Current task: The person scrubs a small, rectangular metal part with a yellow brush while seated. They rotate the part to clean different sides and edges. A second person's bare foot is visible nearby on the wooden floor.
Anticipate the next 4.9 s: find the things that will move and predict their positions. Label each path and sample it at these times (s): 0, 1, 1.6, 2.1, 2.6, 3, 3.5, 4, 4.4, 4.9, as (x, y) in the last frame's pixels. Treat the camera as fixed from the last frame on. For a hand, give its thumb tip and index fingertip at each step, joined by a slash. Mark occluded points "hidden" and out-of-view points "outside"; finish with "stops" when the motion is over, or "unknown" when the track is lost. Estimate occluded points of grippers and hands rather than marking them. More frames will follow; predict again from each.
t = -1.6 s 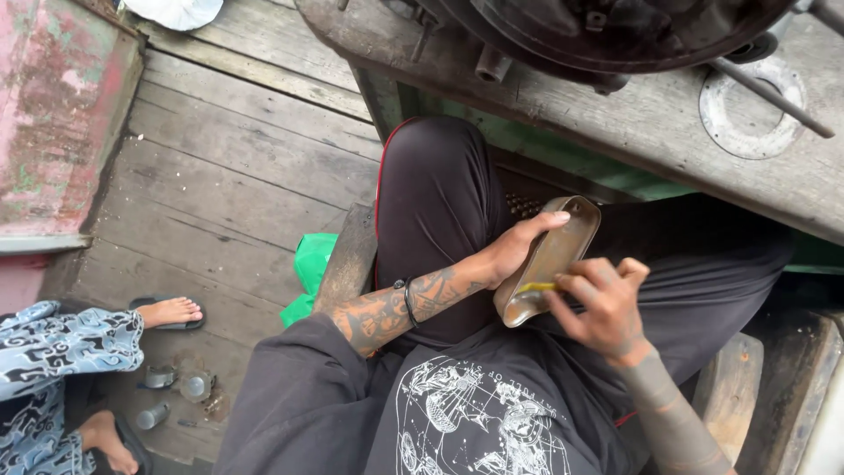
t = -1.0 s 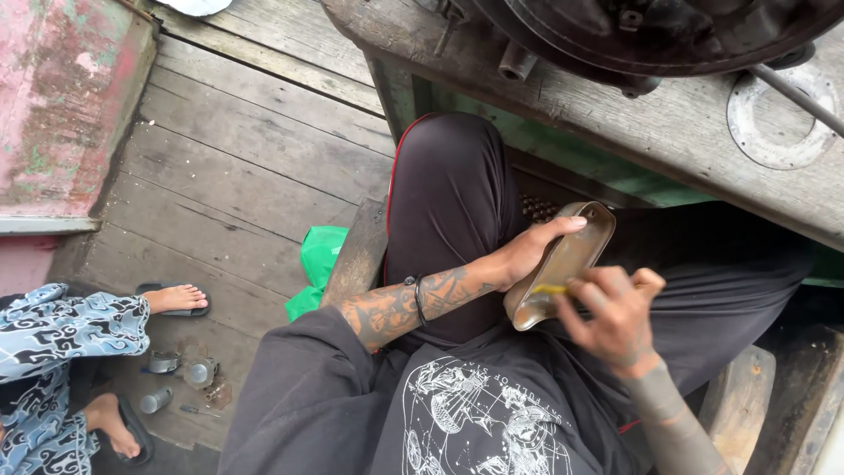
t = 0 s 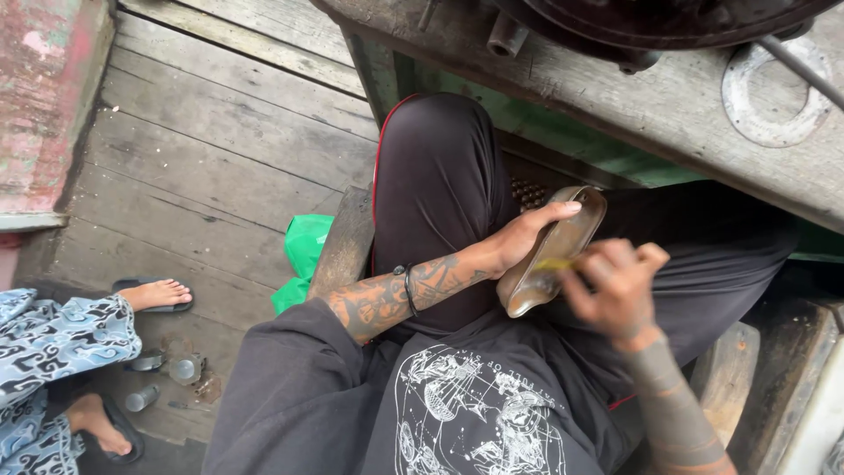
yellow brush: (580, 264) (610, 241) (619, 241) (620, 246) (595, 276) (604, 277) (588, 289) (629, 259) (582, 295) (617, 274)
left hand: (576, 215)/(580, 233) (588, 211)/(596, 220) (588, 211)/(592, 212) (587, 205)/(581, 195) (577, 201)/(578, 238) (578, 205)/(581, 236) (584, 192)/(574, 201) (588, 197)/(590, 215) (586, 205)/(581, 213) (597, 212)/(584, 218)
right hand: (560, 267)/(578, 268) (602, 242)/(619, 243) (600, 238)/(617, 239) (599, 242)/(617, 247) (564, 272)/(584, 282) (573, 275)/(598, 288) (564, 285)/(580, 287) (604, 246)/(630, 266) (555, 286)/(576, 299) (585, 260)/(603, 277)

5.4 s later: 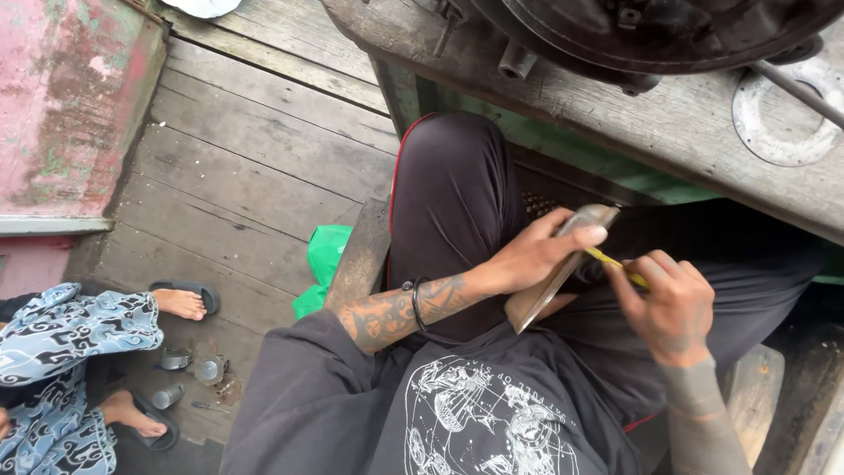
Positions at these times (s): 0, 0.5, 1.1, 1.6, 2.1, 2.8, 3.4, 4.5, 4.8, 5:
brown rectangular metal cover: (561, 269) (558, 265) (568, 273) (556, 268) (564, 256) (567, 275) (567, 295) (575, 262) (580, 258) (606, 252)
yellow brush: (630, 274) (616, 280) (644, 271) (636, 280) (633, 284) (619, 282) (599, 289) (670, 277) (618, 300) (663, 291)
left hand: (601, 229)/(590, 226) (595, 228)/(588, 225) (607, 230)/(596, 233) (597, 241)/(583, 231) (597, 204)/(598, 216) (591, 228)/(598, 250) (597, 241)/(593, 278) (584, 221)/(593, 227) (571, 208)/(601, 210) (576, 214)/(559, 208)
right hand: (610, 266)/(628, 278) (600, 270)/(627, 291) (623, 262)/(640, 274) (603, 262)/(624, 281) (604, 267)/(620, 281) (584, 280)/(592, 279) (571, 293)/(597, 302) (651, 271)/(664, 267) (580, 302)/(592, 279) (634, 288)/(646, 274)

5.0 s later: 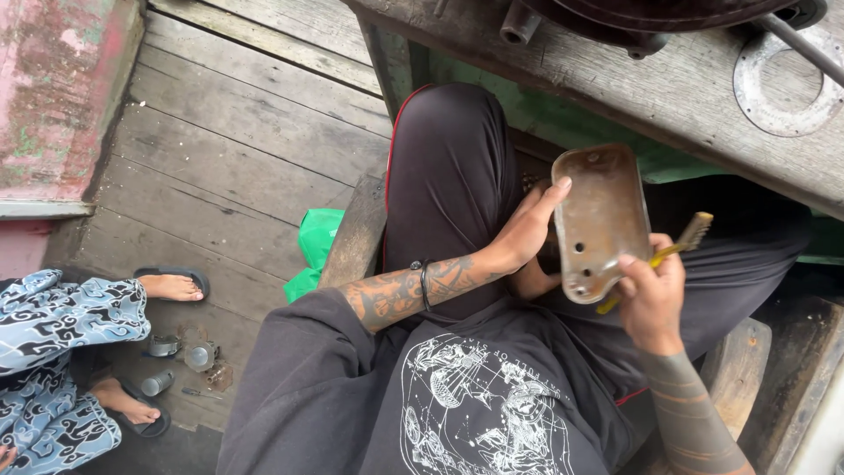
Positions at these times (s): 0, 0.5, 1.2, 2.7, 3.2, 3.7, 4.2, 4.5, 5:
brown rectangular metal cover: (600, 222) (574, 227) (581, 242) (579, 254) (576, 249) stops
yellow brush: (655, 261) (627, 268) (681, 247) (630, 276) (662, 256) (658, 257) (608, 276) (615, 274) (681, 249)
left hand: (573, 180)/(554, 178) (581, 199)/(579, 205) (586, 221)/(605, 240) (585, 226)/(622, 253) (580, 217)/(621, 248) (587, 230)/(604, 242) (593, 219)/(606, 236) (588, 214)/(607, 233) (586, 210)/(608, 236)
right hand: (626, 259)/(638, 245) (621, 273)/(614, 245) (643, 242)/(658, 252) (584, 284)/(607, 274) (622, 254)/(643, 261) (618, 251)/(628, 259) (566, 277)/(588, 278) (573, 273)/(592, 277) (640, 243)/(663, 245)

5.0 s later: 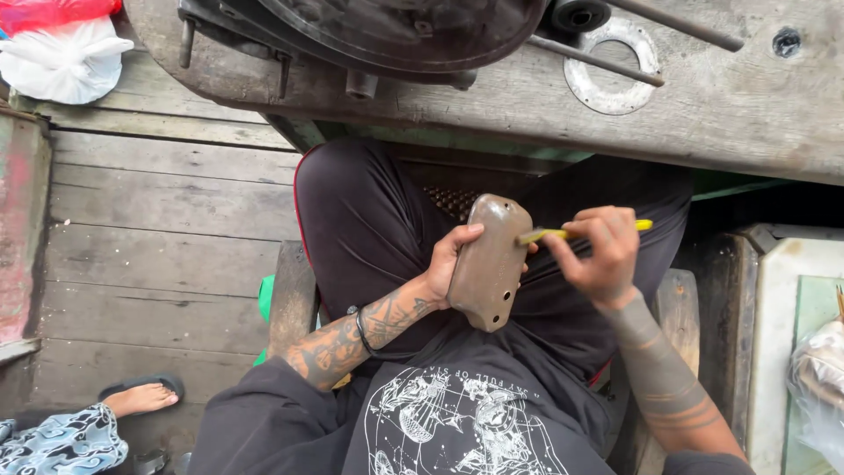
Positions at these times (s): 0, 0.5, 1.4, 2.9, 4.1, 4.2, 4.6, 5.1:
yellow brush: (583, 231) (522, 285) (570, 240) (568, 234) (536, 268) (567, 234) (582, 227) (532, 276)
left hand: (489, 221)/(519, 237) (484, 228)/(513, 236) (472, 210)/(520, 220) (482, 202)/(517, 204) (488, 215)/(519, 222) (487, 207)/(518, 213) (469, 199)/(511, 208) (469, 212)/(529, 220)
right hand: (548, 236)/(568, 231) (482, 299)/(503, 289) (528, 243)/(550, 246) (532, 235)/(554, 239) (499, 279)/(518, 272) (537, 234)/(558, 239) (550, 225)/(569, 224) (499, 293)/(517, 278)

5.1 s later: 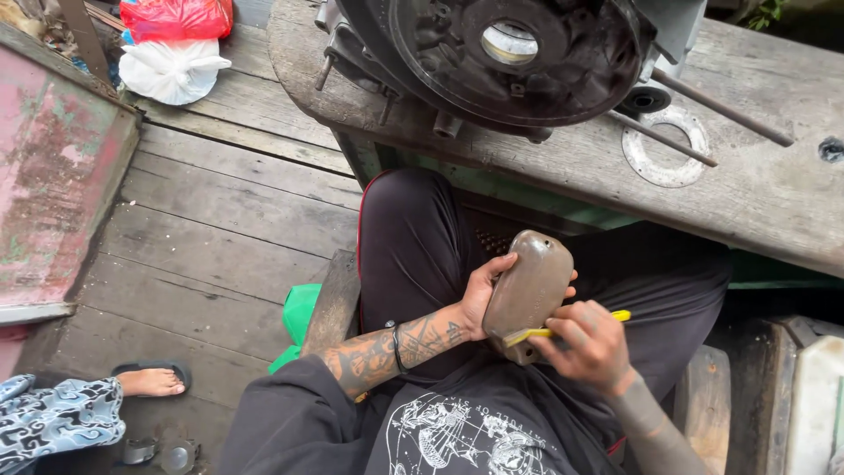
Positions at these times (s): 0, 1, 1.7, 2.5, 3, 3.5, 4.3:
brown rectangular metal cover: (529, 293) (530, 296) (527, 295) (530, 299) (533, 304) (537, 311) (523, 295)
yellow brush: (564, 329) (567, 328) (572, 324) (613, 304) (611, 302) (580, 331) (611, 301)
left hand: (515, 257)/(570, 274) (520, 260)/(570, 280) (519, 259)/(568, 279) (529, 257)/(560, 270) (533, 267)/(554, 283) (536, 282)/(549, 304) (510, 247)/(559, 263)
right hand: (530, 340)/(549, 328) (533, 338)/(551, 327) (537, 333)/(556, 325) (576, 299)/(596, 308) (574, 293)/(595, 307) (546, 334)/(563, 331) (577, 298)/(594, 301)

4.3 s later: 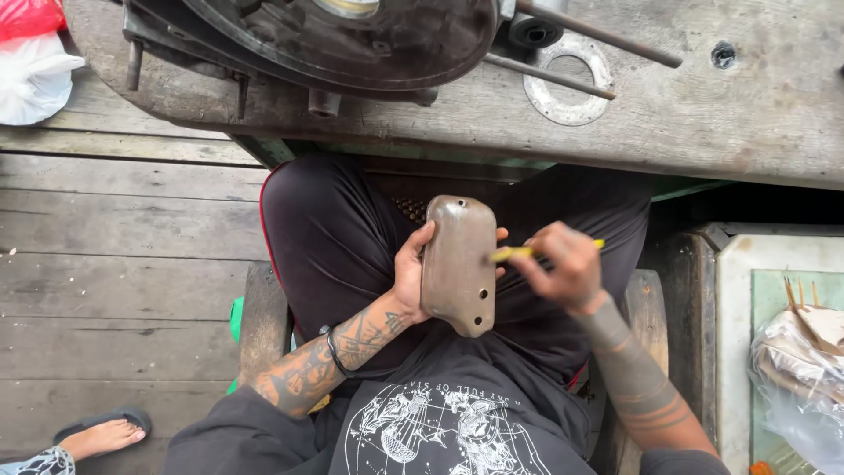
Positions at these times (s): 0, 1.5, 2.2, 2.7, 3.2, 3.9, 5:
yellow brush: (546, 249) (536, 270) (538, 256) (505, 291) (516, 278) (541, 250) (514, 279)
left hand: (435, 218)/(489, 222) (423, 216)/(487, 213) (449, 214)/(480, 218) (455, 229)/(480, 236) (454, 224)/(481, 242) (461, 229)/(482, 245) (453, 219)/(481, 231)
right hand: (513, 254)/(530, 252) (505, 288)/(517, 273) (504, 265)/(523, 257) (473, 303)/(492, 298) (482, 287)/(502, 285) (517, 253)/(532, 246) (483, 291)/(497, 278)

